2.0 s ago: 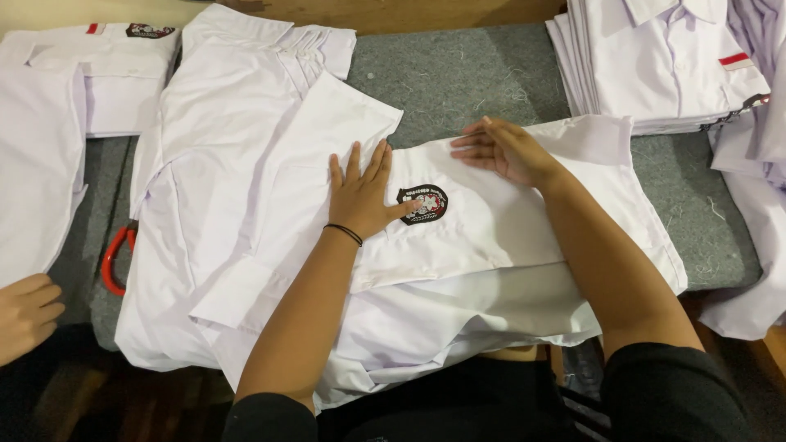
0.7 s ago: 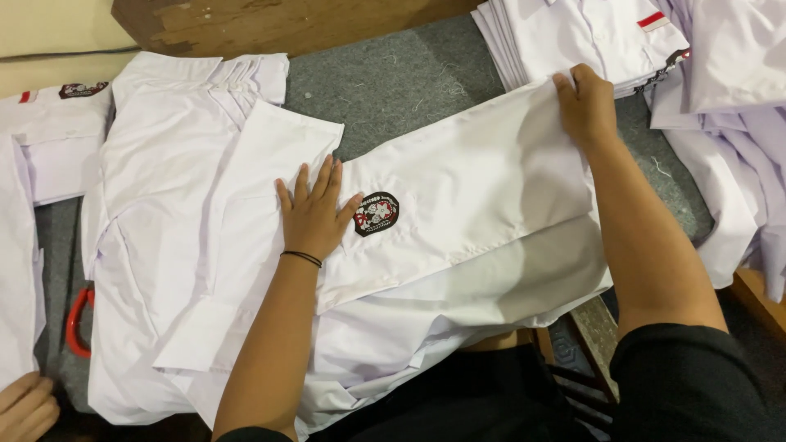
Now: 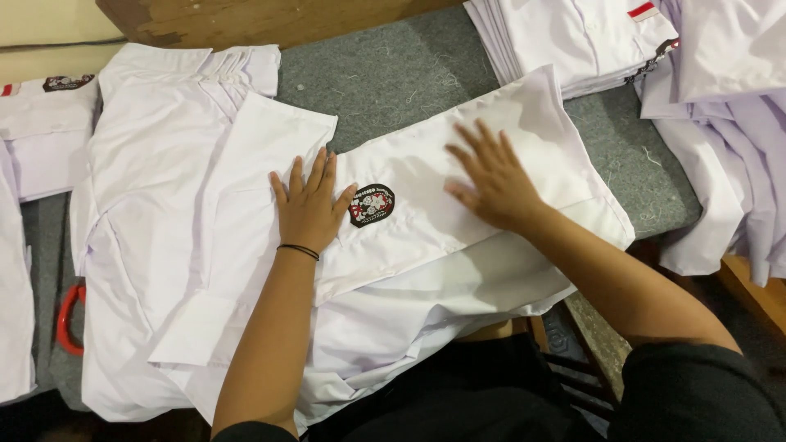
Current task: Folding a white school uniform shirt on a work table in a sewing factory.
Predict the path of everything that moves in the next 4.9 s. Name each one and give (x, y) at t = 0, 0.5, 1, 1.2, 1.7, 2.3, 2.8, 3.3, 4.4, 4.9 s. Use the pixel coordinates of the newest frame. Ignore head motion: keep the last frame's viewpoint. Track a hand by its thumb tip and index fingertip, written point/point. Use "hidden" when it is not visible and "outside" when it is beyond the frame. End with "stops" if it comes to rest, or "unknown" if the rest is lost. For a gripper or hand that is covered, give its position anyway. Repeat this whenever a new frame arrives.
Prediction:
right hand: (445, 187)/(448, 146) (468, 145)/(491, 111) (428, 137)/(443, 106) (460, 112)/(471, 87) (457, 55)/(445, 67) (452, 124)/(423, 141) (490, 166)/(468, 165) (523, 167)/(515, 157) (576, 111)/(576, 108) (588, 117)/(587, 112)

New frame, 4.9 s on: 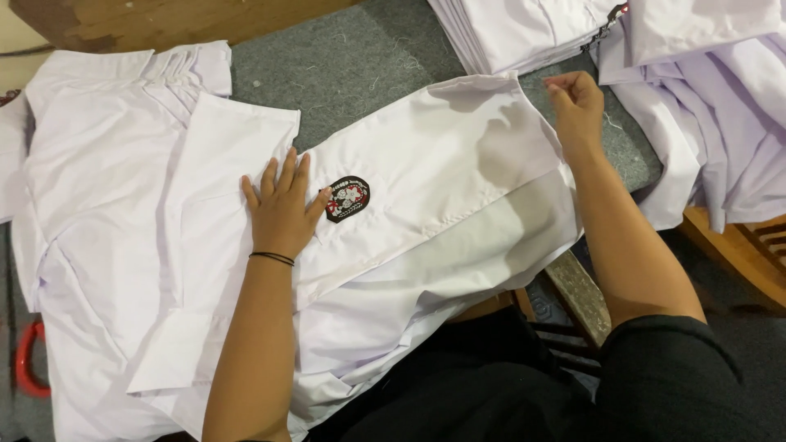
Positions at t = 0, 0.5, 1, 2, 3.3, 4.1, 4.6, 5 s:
left hand: (328, 188)/(303, 158) (329, 189)/(305, 158) (328, 188)/(304, 157) (330, 190)/(306, 158) (510, 235)/(504, 197) (490, 253)/(488, 214) (396, 345)/(367, 290) (273, 362)/(258, 311)
right hand: (551, 88)/(550, 84) (574, 110)/(574, 105) (526, 124)/(526, 119) (526, 126)/(520, 126) (531, 128)/(501, 147) (552, 103)/(554, 104) (441, 197)/(437, 182) (327, 297)/(300, 268)

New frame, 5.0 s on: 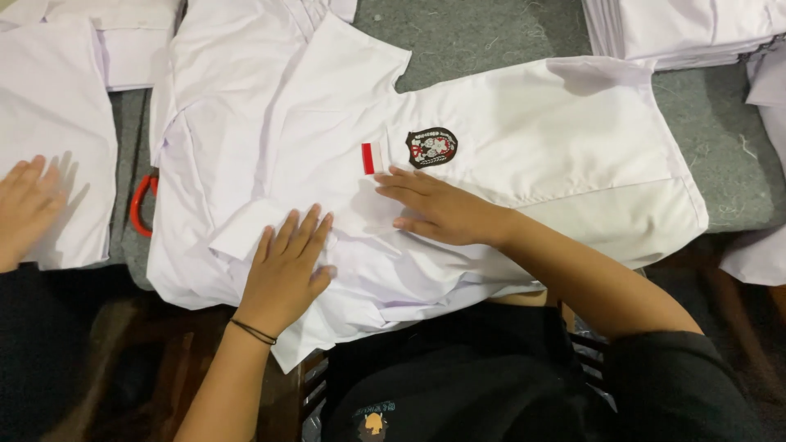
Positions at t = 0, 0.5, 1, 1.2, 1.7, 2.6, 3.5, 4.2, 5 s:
white school uniform shirt with badge: (436, 203) (424, 205) (421, 210) (423, 210) (418, 212) (440, 207) (431, 125) (419, 127) (422, 141)
left hand: (329, 268)/(328, 220) (283, 283)/(311, 247) (281, 284)/(308, 249) (280, 286)/(305, 252) (280, 286)/(306, 252) (273, 140)/(266, 138) outside (325, 135)/(322, 99) (316, 217)/(313, 172)
right hand: (395, 224)/(378, 192) (402, 282)/(374, 281) (385, 309)/(356, 306) (360, 226)/(342, 198) (375, 260)/(349, 250) (578, 69)/(579, 49) outside (520, 92)/(520, 70) (513, 206)/(510, 167)

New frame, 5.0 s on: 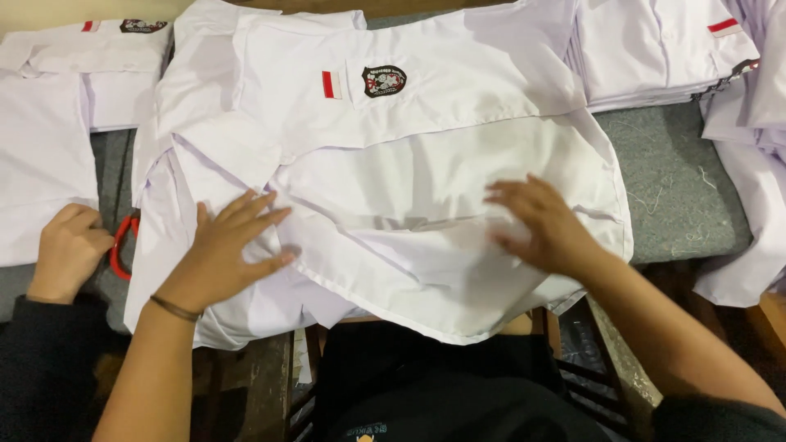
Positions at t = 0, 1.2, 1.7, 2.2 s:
white school uniform shirt with badge: (399, 178) (398, 169) (395, 164) (398, 153)
left hand: (295, 257)/(292, 211) (247, 229)/(281, 191) (245, 192)/(266, 172) (245, 157)/(245, 117)
right hand: (490, 239)/(485, 201) (586, 316)/(586, 305) (613, 322)/(608, 311) (684, 205)/(677, 209)

